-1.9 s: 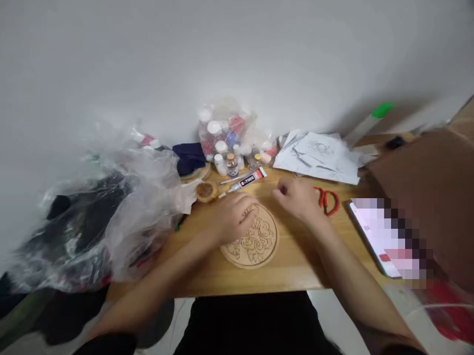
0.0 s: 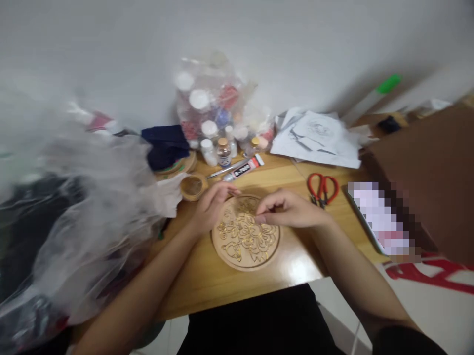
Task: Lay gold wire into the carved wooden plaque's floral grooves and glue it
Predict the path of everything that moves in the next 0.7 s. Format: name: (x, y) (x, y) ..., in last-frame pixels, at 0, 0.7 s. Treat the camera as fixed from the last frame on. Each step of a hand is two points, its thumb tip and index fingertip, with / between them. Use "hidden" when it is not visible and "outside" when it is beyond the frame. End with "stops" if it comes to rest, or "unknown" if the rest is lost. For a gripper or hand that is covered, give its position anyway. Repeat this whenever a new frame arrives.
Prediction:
right hand: (255, 222)/(257, 225) (268, 175)/(267, 182)

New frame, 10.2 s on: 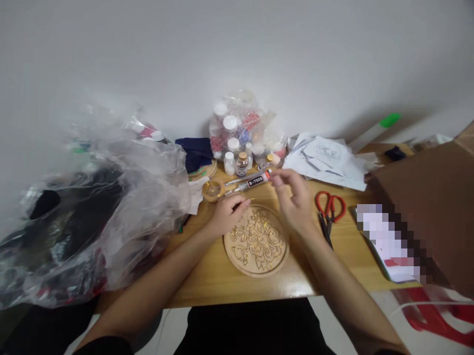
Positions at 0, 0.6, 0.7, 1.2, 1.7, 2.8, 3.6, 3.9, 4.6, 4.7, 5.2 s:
thin gold wire strand: (253, 200) (251, 198) (251, 199) (252, 199) (250, 201) (251, 202) (251, 204) (251, 202) (267, 189) (267, 190) (265, 193)
left hand: (248, 200)/(245, 211) (245, 199)/(247, 205) (246, 199)/(247, 205) (245, 200)/(247, 206) (247, 201)/(243, 209) (249, 203)/(243, 211) (247, 205)/(242, 214) (244, 207)/(242, 213) (249, 198)/(245, 208) (249, 198)/(244, 207) (230, 232)/(229, 226)
right hand: (267, 186)/(264, 180) (256, 195)/(253, 198) (258, 195)/(254, 196) (256, 197)/(255, 198) (252, 200)/(254, 201) (254, 200)/(252, 205) (253, 203)/(255, 207) (253, 202)/(255, 206) (271, 187)/(270, 193) (272, 188)/(271, 193) (266, 191)/(270, 195)

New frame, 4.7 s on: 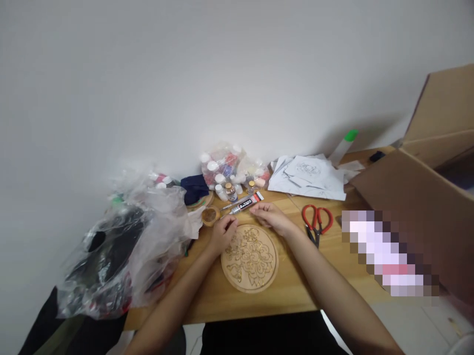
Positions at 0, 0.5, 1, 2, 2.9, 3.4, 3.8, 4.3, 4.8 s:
thin gold wire strand: (247, 212) (247, 214) (246, 215) (244, 224) (244, 228) (245, 227) (244, 223) stops
left hand: (236, 219)/(234, 228) (224, 251)/(224, 246) (222, 252)/(228, 242) (243, 226)/(244, 232) (245, 231)/(244, 232) (244, 230)/(243, 230) (240, 228)/(241, 228) stops
right hand: (249, 210)/(254, 213) (246, 213)/(253, 215) (244, 213)/(251, 216) (243, 224)/(247, 227) (243, 225)/(246, 227) (243, 224)/(247, 225) (246, 220)/(249, 222) stops

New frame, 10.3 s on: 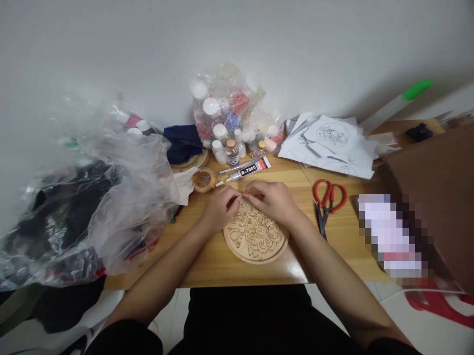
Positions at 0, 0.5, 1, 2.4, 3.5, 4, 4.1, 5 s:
left hand: (240, 197)/(240, 202) (240, 196)/(239, 202) (239, 197)/(240, 201) (238, 201)/(239, 206) (230, 197)/(233, 204) (231, 197)/(233, 200) (234, 199)/(234, 194) (234, 197)/(237, 199)
right hand: (244, 196)/(246, 194) (245, 194)/(243, 196) (243, 195)/(243, 197) (246, 203)/(241, 201) (258, 198)/(251, 193) (265, 194)/(259, 191) (263, 195)/(257, 192) (259, 200)/(252, 197)

